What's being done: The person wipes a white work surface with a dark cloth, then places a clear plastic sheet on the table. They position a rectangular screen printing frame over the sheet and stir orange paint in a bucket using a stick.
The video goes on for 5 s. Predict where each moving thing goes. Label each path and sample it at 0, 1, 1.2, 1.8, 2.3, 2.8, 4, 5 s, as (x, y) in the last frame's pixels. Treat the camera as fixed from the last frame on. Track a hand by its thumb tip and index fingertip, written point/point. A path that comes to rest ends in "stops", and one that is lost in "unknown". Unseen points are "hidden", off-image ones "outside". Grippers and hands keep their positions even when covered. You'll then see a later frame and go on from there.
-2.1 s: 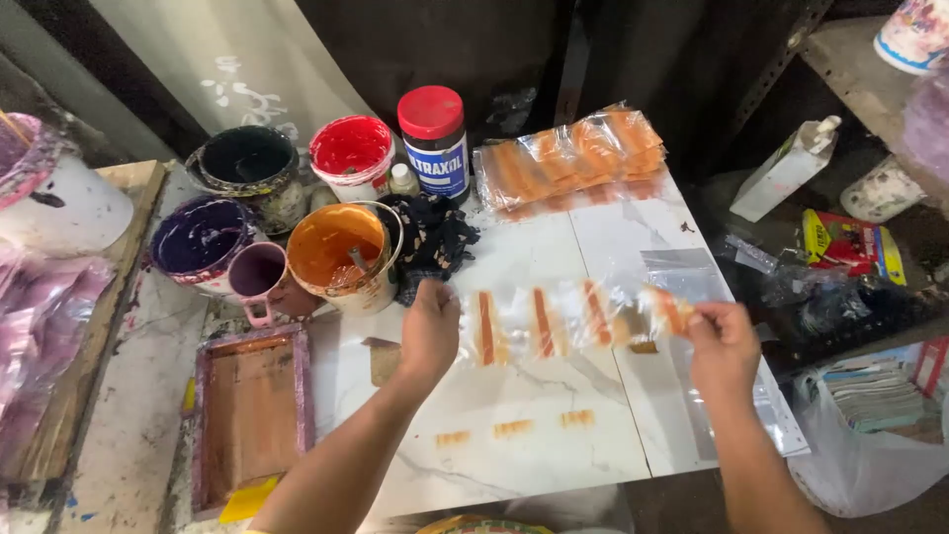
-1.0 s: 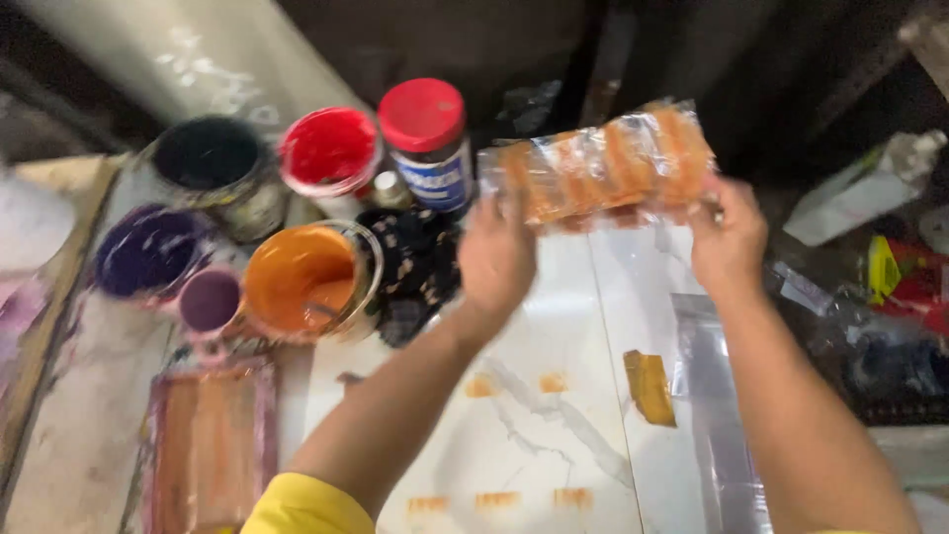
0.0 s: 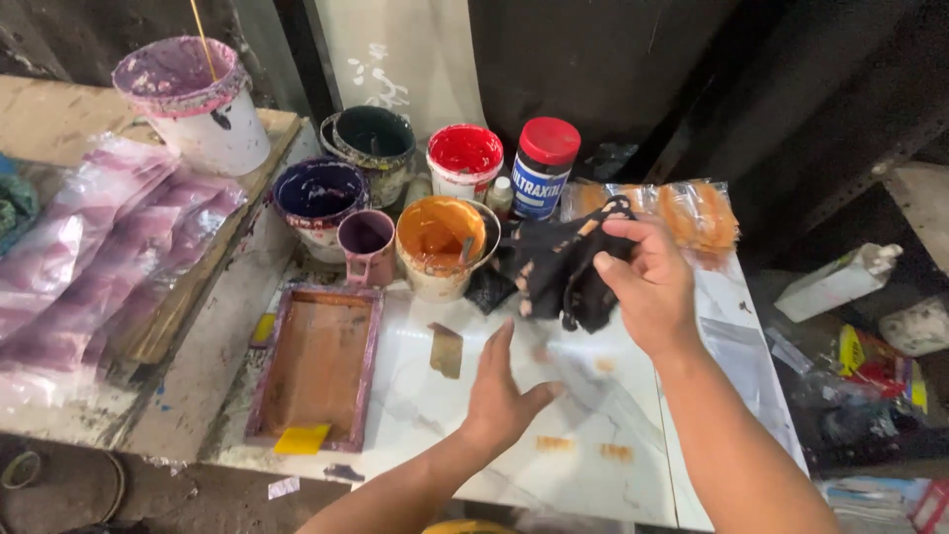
black floral cloth: (556, 267) (548, 415) (546, 455) (556, 373) (500, 364) (541, 374) (598, 383) (469, 410)
left hand: (559, 384)/(506, 322) (526, 435)/(524, 396) (520, 490)/(494, 475) (544, 403)/(531, 353) (500, 416)/(489, 365) (530, 413)/(515, 360) (584, 413)/(586, 364) (463, 462)/(456, 402)
right hand: (602, 256)/(608, 227) (554, 461)/(573, 420) (567, 499)/(589, 482) (569, 381)/(606, 358) (498, 373)/(505, 332) (537, 380)/(563, 341) (598, 390)/(624, 363) (467, 429)/(481, 380)

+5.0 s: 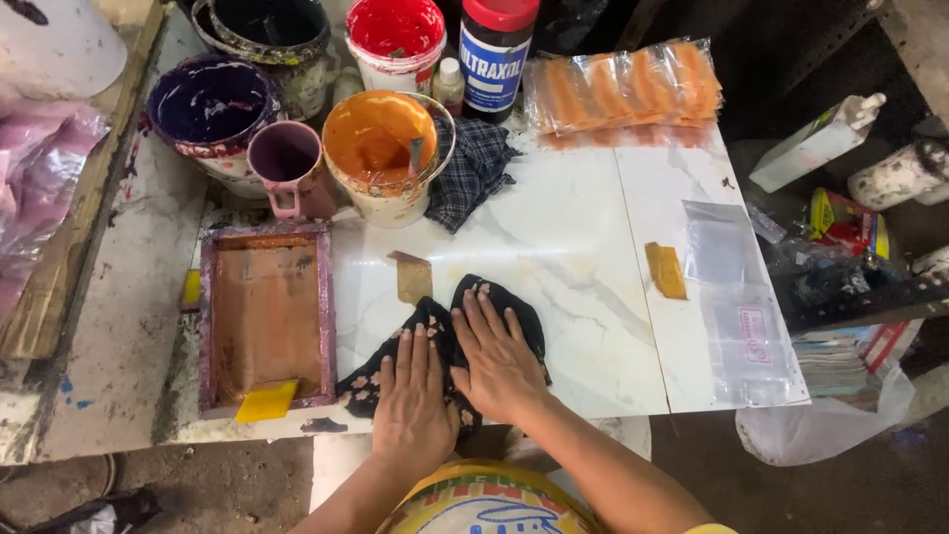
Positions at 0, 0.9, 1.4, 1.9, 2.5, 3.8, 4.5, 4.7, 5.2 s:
black floral cloth: (448, 349) (456, 326) (610, 348) (598, 359) (597, 358) (508, 356) (604, 334) (597, 325) (489, 262)
left hand: (451, 396)/(433, 338) (486, 397)/(453, 336) (541, 447)/(555, 409) (445, 385)/(446, 358) (425, 375)/(424, 372) (408, 382)/(399, 356) (476, 412)/(464, 388) (450, 375)/(429, 335) (458, 371)/(428, 322)
right hand: (451, 364)/(457, 310) (451, 325)/(450, 274) (622, 346)/(624, 304) (614, 344)/(621, 303) (611, 345)/(618, 305) (495, 344)/(475, 308) (637, 341)/(635, 298) (569, 342)/(582, 300) (452, 279)/(462, 241)

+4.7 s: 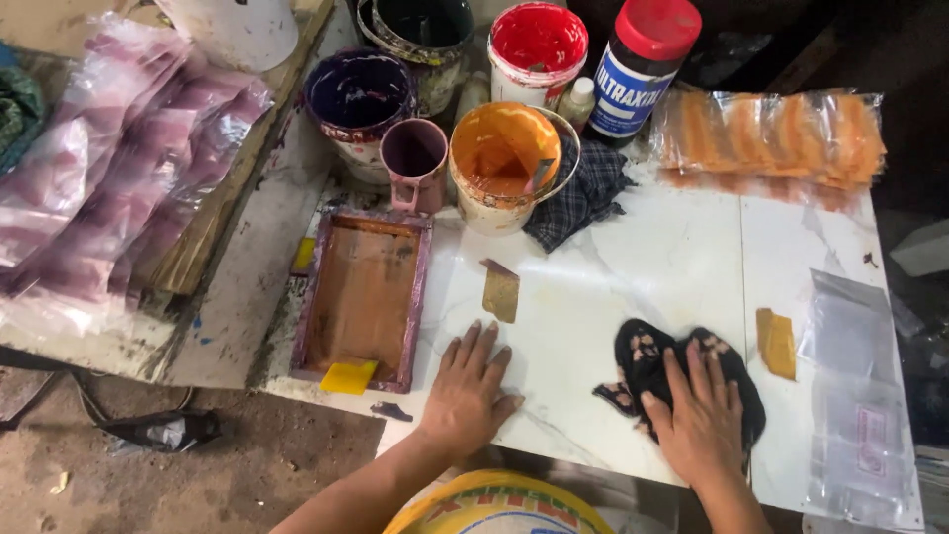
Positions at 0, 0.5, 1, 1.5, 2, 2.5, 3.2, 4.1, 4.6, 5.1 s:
black floral cloth: (682, 383) (581, 290) (665, 310) (589, 279) (709, 394) (531, 378) (720, 409) (590, 410) (681, 273) (686, 274)
left hand: (520, 395)/(506, 349) (528, 394)/(508, 337) (533, 400)/(508, 331) (536, 398)/(507, 322) (529, 395)/(509, 335) (480, 391)/(476, 313) (532, 400)/(507, 335) (535, 415)/(508, 346) stops
right hand: (646, 393)/(669, 351) (540, 300)/(556, 263) (631, 330)/(640, 288) (543, 284)/(563, 247) (667, 400)/(695, 361) (489, 428)/(480, 376) (682, 415)/(686, 387) (550, 450)/(533, 414) (642, 263)/(663, 237) (646, 269)/(665, 239)

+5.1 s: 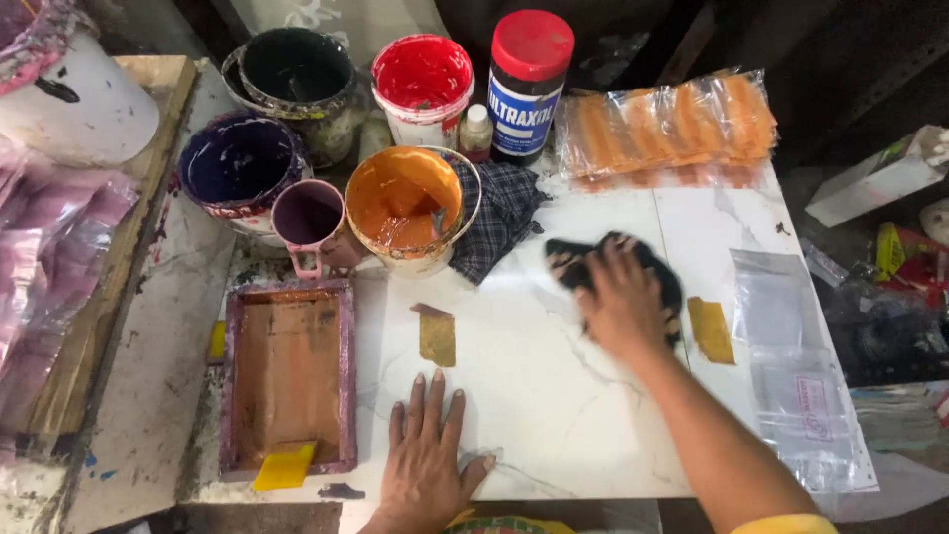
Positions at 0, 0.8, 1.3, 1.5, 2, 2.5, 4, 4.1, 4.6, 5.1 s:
black floral cloth: (615, 285) (637, 365) (633, 280) (632, 278) (637, 302) (632, 281) (603, 432) (633, 401) (561, 423) (660, 462)
right hand: (575, 287)/(590, 252) (611, 348)/(619, 345) (615, 269)/(616, 242) (615, 271)/(615, 241) (614, 295)/(619, 282) (612, 269)/(618, 240) (562, 450)/(548, 402) (598, 410)/(595, 354) (499, 444)/(508, 377) (599, 460)/(643, 412)

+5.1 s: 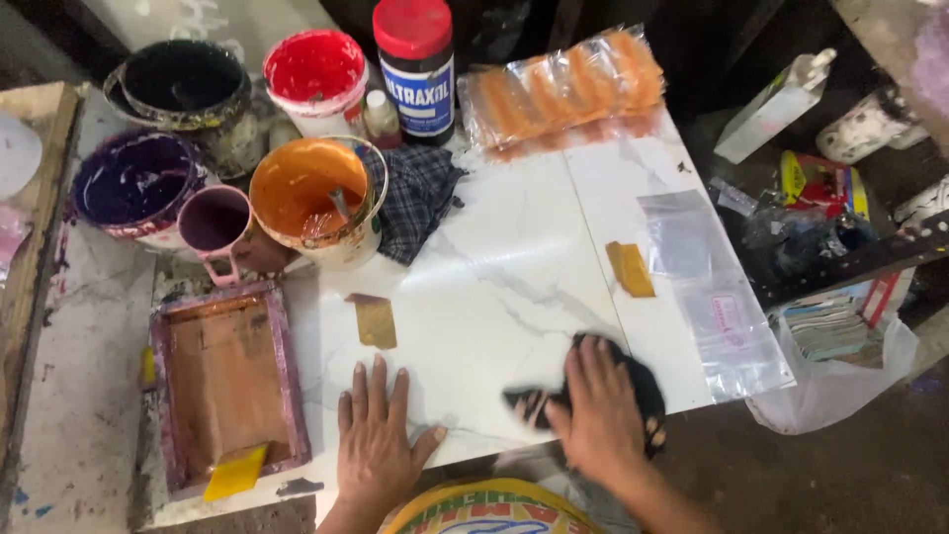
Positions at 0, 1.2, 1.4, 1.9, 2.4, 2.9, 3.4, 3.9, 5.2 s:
black floral cloth: (593, 392) (545, 335) (535, 406) (523, 372) (419, 404) (478, 339) (510, 242) (444, 179) (401, 161)
left hand: (442, 425)/(401, 371) (438, 425)/(399, 371) (437, 430)/(399, 372) (408, 442)/(369, 378) (454, 424)/(424, 367) (512, 384)/(493, 323) (463, 414)/(437, 356) (475, 417)/(446, 353) (476, 413)/(448, 359)
right hand: (542, 403)/(570, 349) (490, 341)/(514, 288) (480, 450)/(484, 380) (461, 389)/(483, 331) (569, 390)/(550, 357) (502, 397)/(499, 344) (510, 267)/(507, 236) (467, 163)/(472, 157) (714, 309)/(725, 295)

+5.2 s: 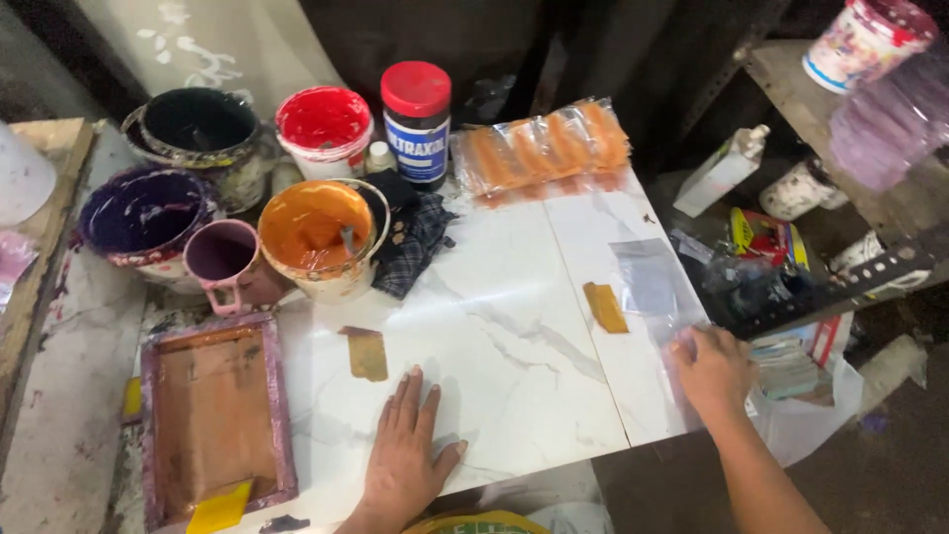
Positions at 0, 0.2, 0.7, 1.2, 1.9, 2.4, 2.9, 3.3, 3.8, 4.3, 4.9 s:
clear plastic sheet: (663, 314) (659, 313) (661, 311) (588, 335) (481, 395) (483, 396) (474, 394) (478, 377) (469, 410) (470, 398) (473, 380)
left hand: (463, 445)/(436, 391) (459, 443)/(433, 390) (458, 443)/(433, 390) (486, 442)/(474, 398) (430, 461)/(435, 460) (406, 463)/(403, 462) (377, 432)/(383, 432) (409, 428)/(388, 412) (412, 459)/(403, 409) (382, 456)/(370, 395) (377, 391)/(363, 370)
right hand: (680, 345)/(689, 333) (687, 345)/(686, 343) (685, 345)/(687, 346) (594, 373)/(609, 344) (541, 384)/(541, 359) (566, 366)/(570, 350) (584, 361)/(586, 345) (580, 364)/(583, 350) (523, 422)/(485, 434) (557, 365)/(552, 349) (544, 326)/(557, 338)

